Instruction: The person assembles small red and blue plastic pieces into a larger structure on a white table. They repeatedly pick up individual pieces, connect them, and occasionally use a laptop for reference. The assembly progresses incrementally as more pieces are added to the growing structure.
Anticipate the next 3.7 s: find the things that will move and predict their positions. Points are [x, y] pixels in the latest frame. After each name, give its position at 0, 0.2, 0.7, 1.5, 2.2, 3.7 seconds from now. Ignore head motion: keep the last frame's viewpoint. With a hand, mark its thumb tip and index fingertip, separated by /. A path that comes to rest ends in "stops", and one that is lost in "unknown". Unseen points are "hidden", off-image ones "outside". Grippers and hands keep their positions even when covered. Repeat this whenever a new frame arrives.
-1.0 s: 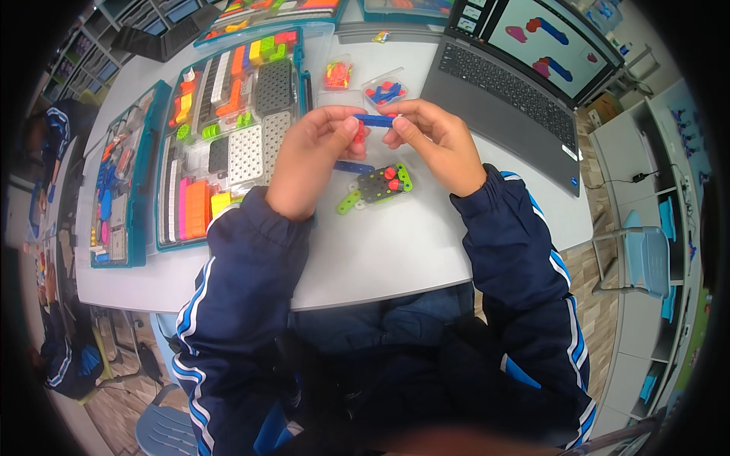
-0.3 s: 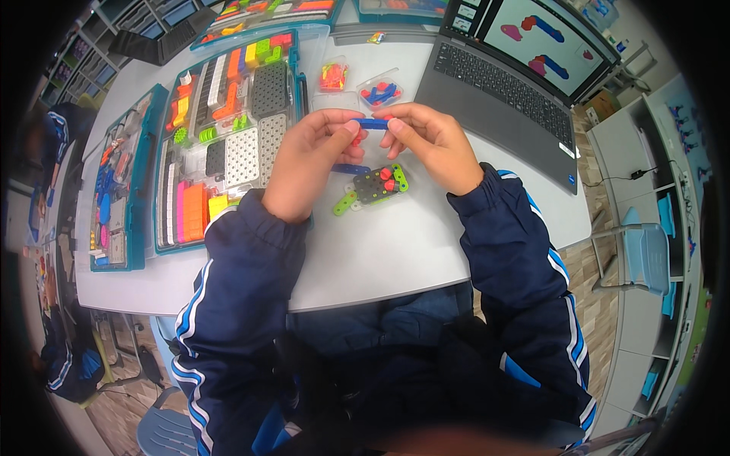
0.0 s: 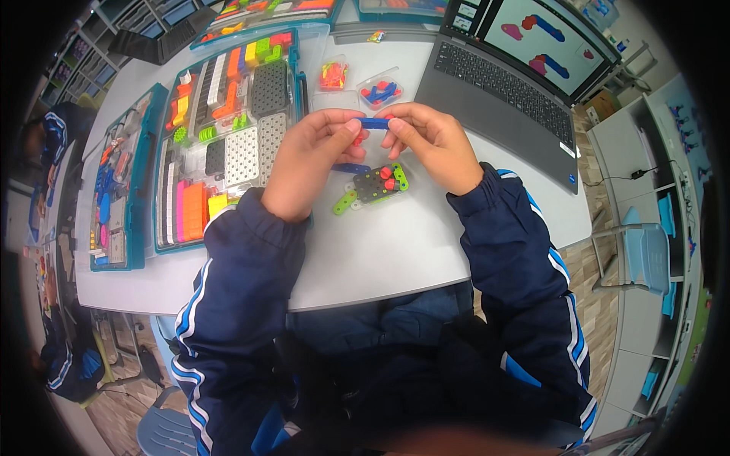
blue plastic beam with red connectors: [374, 123] [374, 122] [381, 123] [389, 125] [401, 120] [402, 132]
left hand: [355, 123]/[362, 120] [355, 123]/[362, 119] [355, 126]/[362, 121] [368, 152]/[367, 122] [335, 131]/[336, 121] [200, 183]/[195, 183]
right hand: [394, 123]/[379, 119] [397, 126]/[381, 118] [385, 130]/[376, 122] [386, 130]/[382, 122] [389, 124]/[383, 120] [384, 137]/[386, 134]

